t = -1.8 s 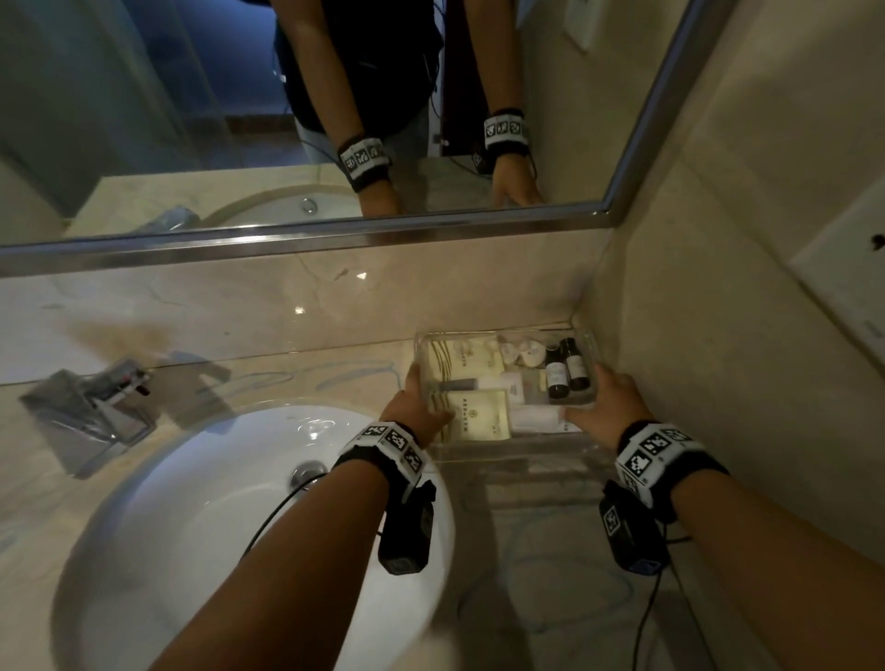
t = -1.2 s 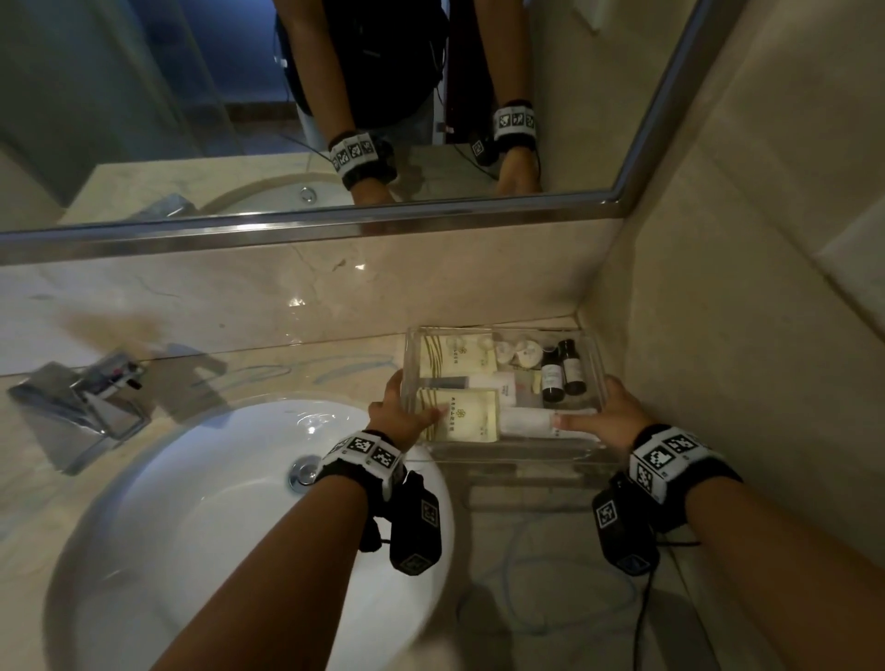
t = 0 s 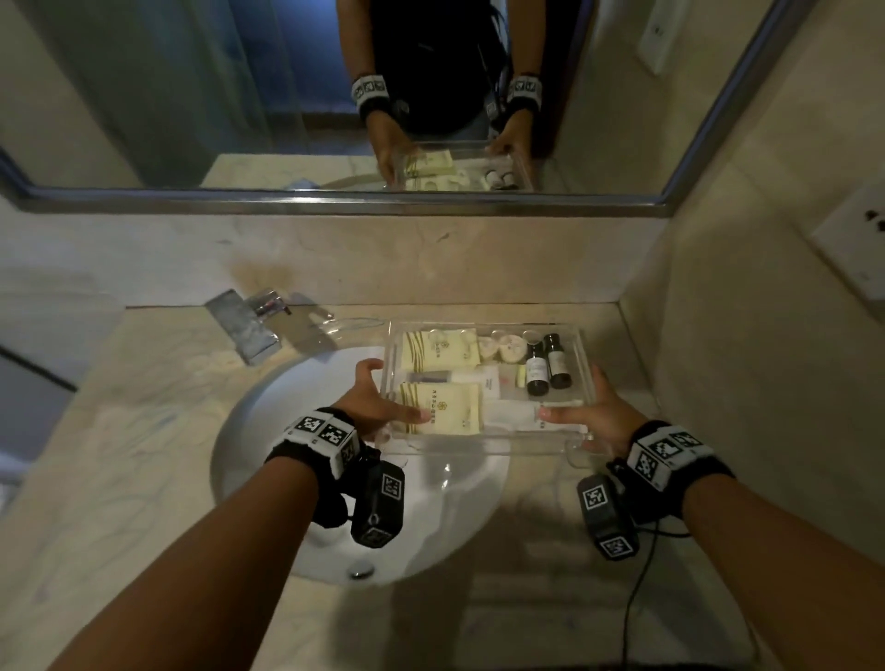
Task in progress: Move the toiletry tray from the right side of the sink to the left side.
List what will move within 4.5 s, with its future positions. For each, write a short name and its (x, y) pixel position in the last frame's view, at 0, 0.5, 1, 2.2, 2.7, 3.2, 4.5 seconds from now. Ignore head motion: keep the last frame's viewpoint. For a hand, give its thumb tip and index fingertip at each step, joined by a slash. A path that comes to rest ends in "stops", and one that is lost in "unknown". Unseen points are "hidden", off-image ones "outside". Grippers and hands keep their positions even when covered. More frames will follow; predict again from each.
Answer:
clear plastic toiletry tray: (484, 383) (406, 459) (239, 579) outside outside outside (62, 399)
left hand: (426, 422)/(386, 365) (341, 509)/(279, 469) outside/(61, 607) outside outside outside outside
right hand: (534, 415)/(571, 362) (476, 482)/(509, 387) (323, 592)/(352, 476) outside outside outside (117, 385)/(175, 344)

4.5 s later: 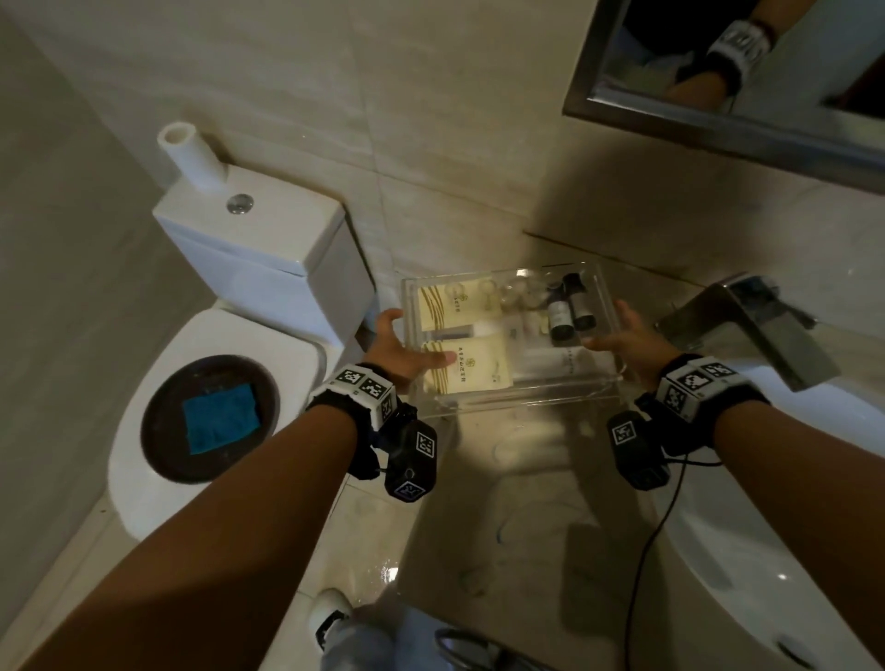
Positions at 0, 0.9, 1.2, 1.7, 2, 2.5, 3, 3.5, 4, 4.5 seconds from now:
clear plastic toiletry tray: (509, 336) (506, 351) (510, 368) (524, 399) (527, 403) (536, 407) (547, 374) (566, 345) (576, 329) (580, 323)
left hand: (453, 358)/(406, 317) (456, 374)/(402, 336) (466, 384)/(411, 358) (476, 410)/(429, 412) (458, 388)/(397, 353) (470, 385)/(457, 341) (477, 390)/(455, 359) (514, 356)/(498, 367) (516, 343)/(495, 332) (516, 342)/(510, 315)
right hand: (575, 343)/(604, 304) (578, 350)/(603, 309) (599, 390)/(626, 348) (590, 432)/(613, 419) (574, 453)/(597, 423) (572, 458)/(581, 441) (600, 412)/(611, 375) (621, 380)/(643, 336) (625, 362)/(651, 324) (627, 369)/(649, 332)

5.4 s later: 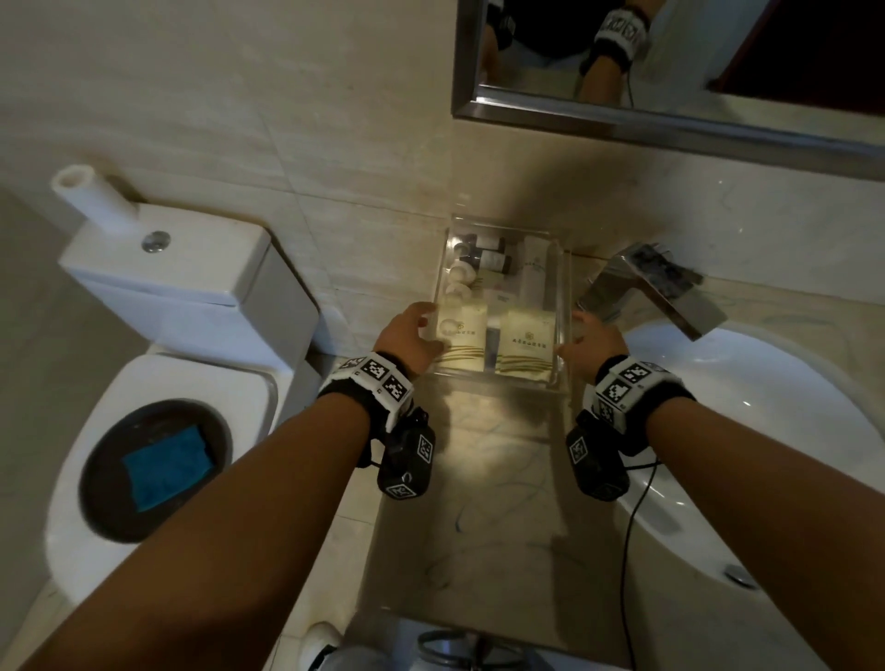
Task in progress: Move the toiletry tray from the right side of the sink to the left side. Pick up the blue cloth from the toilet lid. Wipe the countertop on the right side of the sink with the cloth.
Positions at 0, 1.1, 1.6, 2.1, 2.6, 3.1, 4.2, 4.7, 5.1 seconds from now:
blue cloth: (167, 466) (167, 466) (167, 466) (167, 465) (190, 464) (136, 459) (135, 558) (584, 657) (746, 622)
left hand: (448, 346)/(433, 308) outside outside (113, 474)/(105, 453) (144, 476)/(143, 451) (79, 475)/(75, 473) (61, 540)/(79, 531) (573, 643)/(571, 631) (750, 669)/(724, 611)
right hand: (557, 347)/(564, 325) (46, 483)/(59, 451) (64, 479)/(71, 456) (165, 449)/(164, 432) (178, 449)/(181, 435) (132, 445)/(134, 445) (114, 581)/(110, 564) (627, 661)/(605, 665) (819, 637)/(804, 646)

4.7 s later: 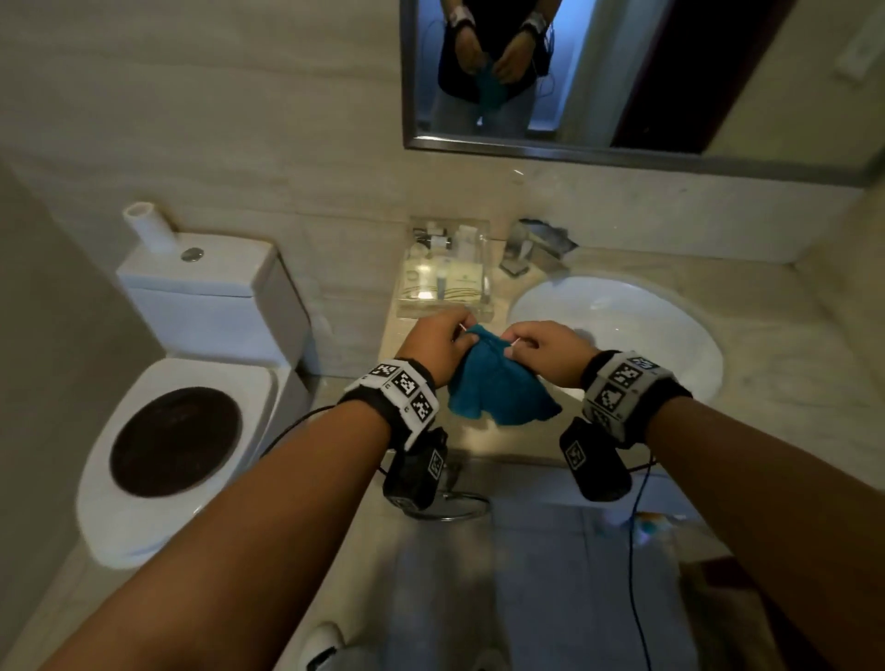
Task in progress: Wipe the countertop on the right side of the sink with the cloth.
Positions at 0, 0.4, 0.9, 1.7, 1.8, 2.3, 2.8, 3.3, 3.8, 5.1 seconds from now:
blue cloth: (494, 379) (584, 359) (579, 319) (695, 289) (690, 284) (670, 284) (641, 282) (644, 250) (609, 257) (600, 260)
left hand: (475, 334)/(475, 334) (565, 348)/(557, 336) (572, 307)/(575, 307) (679, 273)/(659, 256) (692, 284)/(670, 264) (660, 268)/(661, 271) (624, 269)/(625, 270) (616, 276)/(607, 268) (592, 279)/(575, 257) (586, 272)/(570, 256)
right hand: (505, 349)/(496, 354) (600, 336)/(593, 341) (607, 295)/(605, 280) (701, 270)/(689, 252) (698, 263)/(690, 244) (674, 273)/(665, 261) (643, 267)/(643, 270) (646, 237)/(644, 231) (607, 262)/(611, 259) (603, 261)/(598, 259)

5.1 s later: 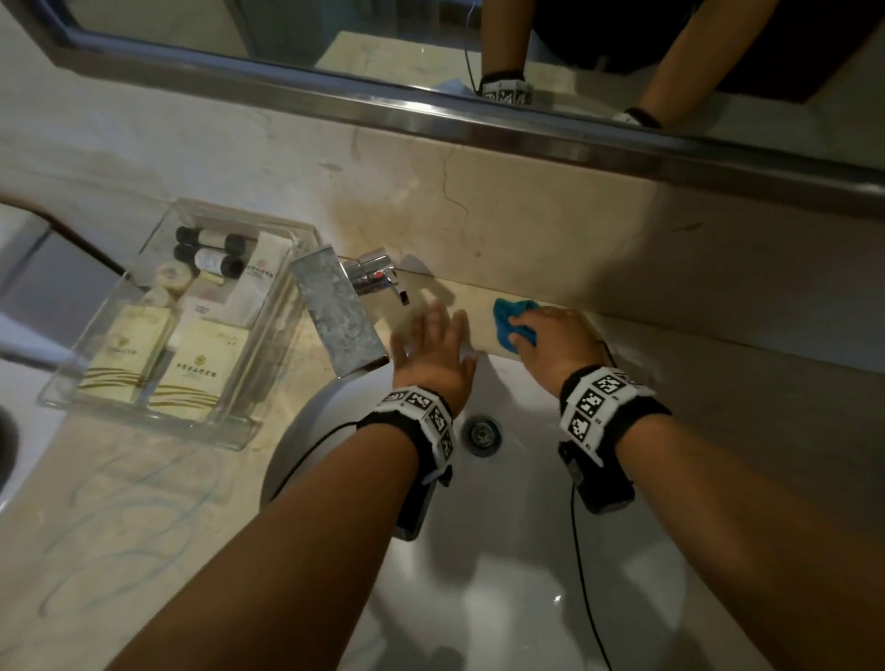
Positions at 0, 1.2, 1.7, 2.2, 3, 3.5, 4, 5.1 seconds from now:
blue cloth: (514, 322) (565, 325) (603, 331) (617, 339) (614, 335) (624, 341) (632, 332) (652, 342)
left hand: (472, 351)/(457, 309) (493, 341)/(478, 297) (497, 343)/(479, 295) (557, 368)/(553, 321) (546, 359)/(560, 317) stops
right hand: (511, 332)/(513, 318) (566, 341)/(572, 321) (604, 349)/(601, 325) (624, 358)/(615, 333) (613, 352)/(609, 322) (623, 358)/(617, 332) (636, 348)/(628, 336) (664, 358)/(652, 337)

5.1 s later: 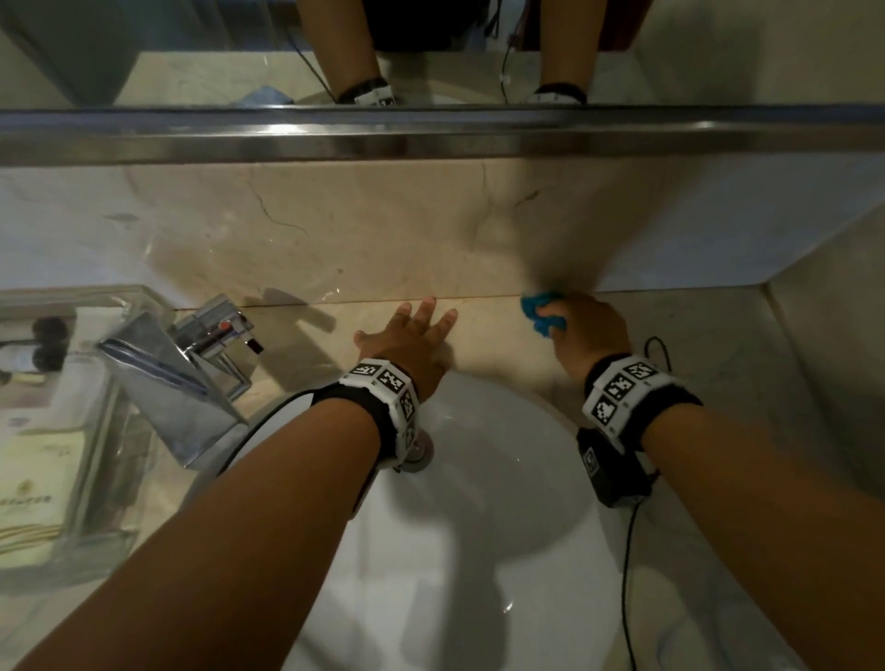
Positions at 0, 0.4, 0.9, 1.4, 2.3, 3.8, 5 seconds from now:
blue cloth: (542, 313) (534, 348) (534, 365) (537, 344) (530, 366) (544, 377) (578, 317)
left hand: (448, 361)/(453, 308) (505, 373)/(491, 312) (507, 377)/(494, 309) (506, 377)/(494, 310) (507, 376)/(494, 309) (506, 376)/(494, 310) (547, 384)/(529, 307)
right hand: (556, 326)/(541, 307) (545, 365)/(528, 345) (551, 379)/(530, 362) (543, 364)/(535, 342) (542, 385)/(525, 367) (558, 403)/(541, 385) (582, 329)/(579, 305)

